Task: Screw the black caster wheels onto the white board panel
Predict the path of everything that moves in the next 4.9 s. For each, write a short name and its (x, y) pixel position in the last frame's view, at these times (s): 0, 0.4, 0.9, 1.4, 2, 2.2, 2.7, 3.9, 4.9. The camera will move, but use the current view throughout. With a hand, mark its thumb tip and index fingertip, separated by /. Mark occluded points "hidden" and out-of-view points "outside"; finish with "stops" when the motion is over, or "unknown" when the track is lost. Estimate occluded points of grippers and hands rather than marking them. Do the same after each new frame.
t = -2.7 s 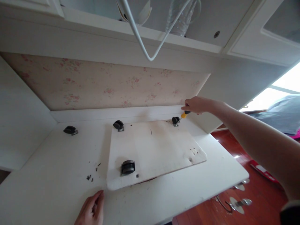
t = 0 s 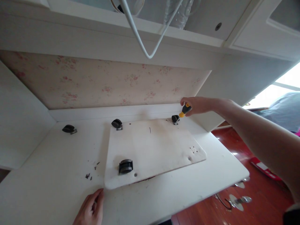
left hand: (101, 196)/(101, 192) (100, 187)/(103, 184) (106, 183)/(107, 186) (107, 182)/(107, 187) (107, 183)/(106, 185) (107, 182)/(106, 187) stops
right hand: (185, 115)/(181, 106) (179, 111)/(188, 108) (179, 111)/(186, 107) (182, 114)/(183, 110) (184, 115)/(182, 109) (182, 114)/(184, 108) (180, 113)/(180, 104) (180, 114)/(182, 107) (178, 105)/(184, 105)

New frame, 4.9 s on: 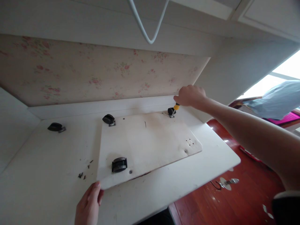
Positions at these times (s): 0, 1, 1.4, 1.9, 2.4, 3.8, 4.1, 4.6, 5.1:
right hand: (174, 97)/(181, 96) (176, 108)/(175, 99) (177, 102)/(177, 104) (185, 105)/(182, 103) (179, 107)/(179, 103) (187, 109)/(182, 104) (188, 107)/(183, 103) (184, 107)/(185, 105) (177, 105)/(180, 103)

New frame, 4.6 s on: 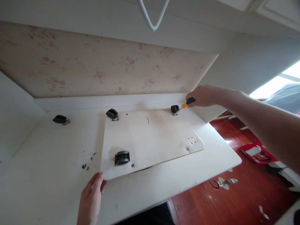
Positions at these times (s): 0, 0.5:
right hand: (188, 105)/(189, 103) (181, 103)/(185, 100)

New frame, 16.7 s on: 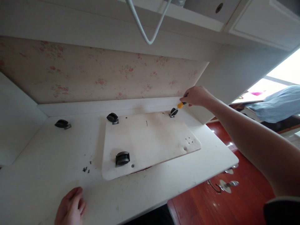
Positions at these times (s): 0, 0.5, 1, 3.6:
right hand: (182, 100)/(184, 101) (182, 100)/(183, 101) (182, 99)/(183, 100) (177, 100)/(177, 99)

